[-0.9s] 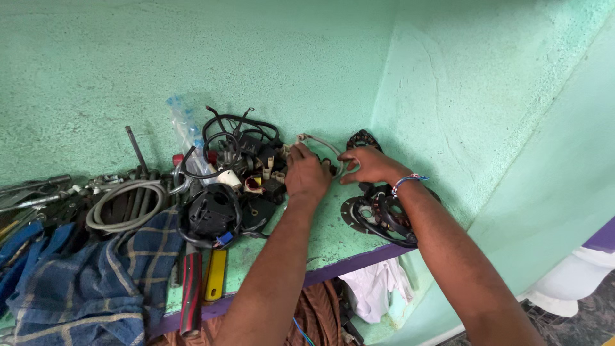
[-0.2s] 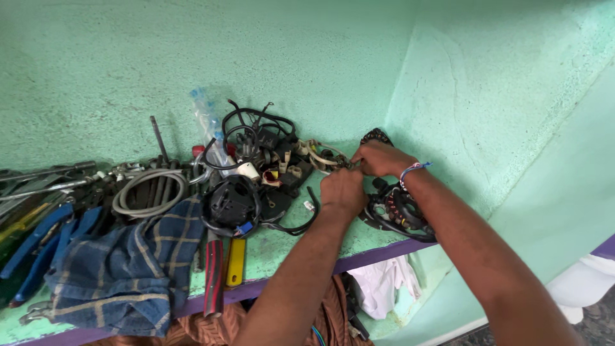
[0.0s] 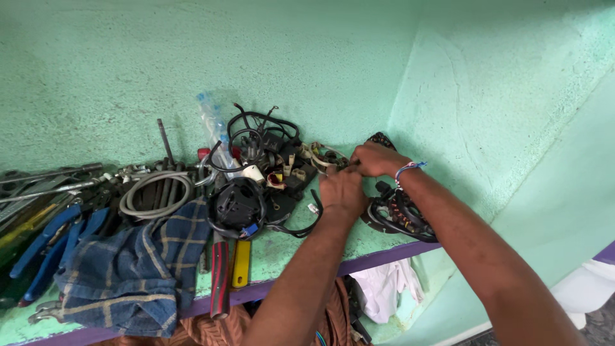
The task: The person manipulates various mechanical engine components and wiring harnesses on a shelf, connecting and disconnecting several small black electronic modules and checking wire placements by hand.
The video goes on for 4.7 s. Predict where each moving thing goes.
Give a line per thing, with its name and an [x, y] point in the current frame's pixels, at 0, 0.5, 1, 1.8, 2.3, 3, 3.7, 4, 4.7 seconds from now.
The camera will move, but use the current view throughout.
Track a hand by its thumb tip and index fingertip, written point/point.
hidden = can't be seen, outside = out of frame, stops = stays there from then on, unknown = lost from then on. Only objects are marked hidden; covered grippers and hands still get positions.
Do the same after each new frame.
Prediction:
small round stator coil with short black lead: [381, 142] [375, 149] [376, 146] [360, 123] [364, 101] [343, 161] [327, 171] [310, 175] [315, 187]
grey wiring harness with connectors: [329, 159] [331, 152] [336, 152] [336, 156] [342, 168] hidden hidden hidden [336, 173]
left hand: [366, 200]/[353, 178] [344, 181]/[345, 171] [340, 168]/[339, 161] [333, 158]/[331, 153] [343, 137]/[336, 138] [326, 139]/[332, 151] [307, 161]/[301, 166] [302, 160]/[292, 157] [297, 161]/[290, 156]
right hand: [357, 171]/[354, 165] [371, 139]/[362, 136] [367, 164]/[376, 143] [375, 116]/[367, 120] [394, 94]/[370, 101] [334, 169]/[336, 158] [324, 193]/[323, 172] [324, 197]/[313, 167] [321, 205]/[319, 182]

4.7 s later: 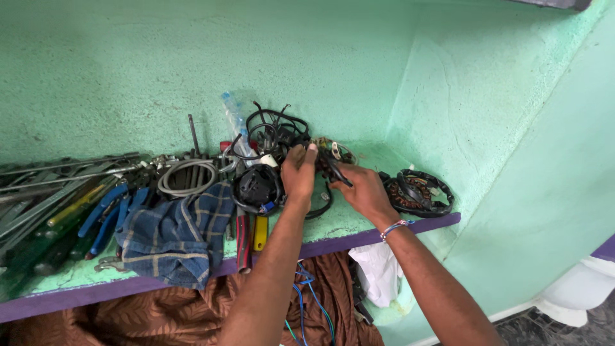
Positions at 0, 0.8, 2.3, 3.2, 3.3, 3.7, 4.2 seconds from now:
left hand: [314, 148]/[308, 146] [326, 179]/[327, 175] [323, 186]/[326, 177] [330, 190]/[326, 178] [332, 188]/[331, 176] stops
right hand: [333, 185]/[332, 165] [350, 192]/[339, 176] [345, 200]/[345, 196] [348, 203]/[352, 196] [366, 201]/[371, 193] [409, 221]/[419, 186] [408, 213]/[408, 191]

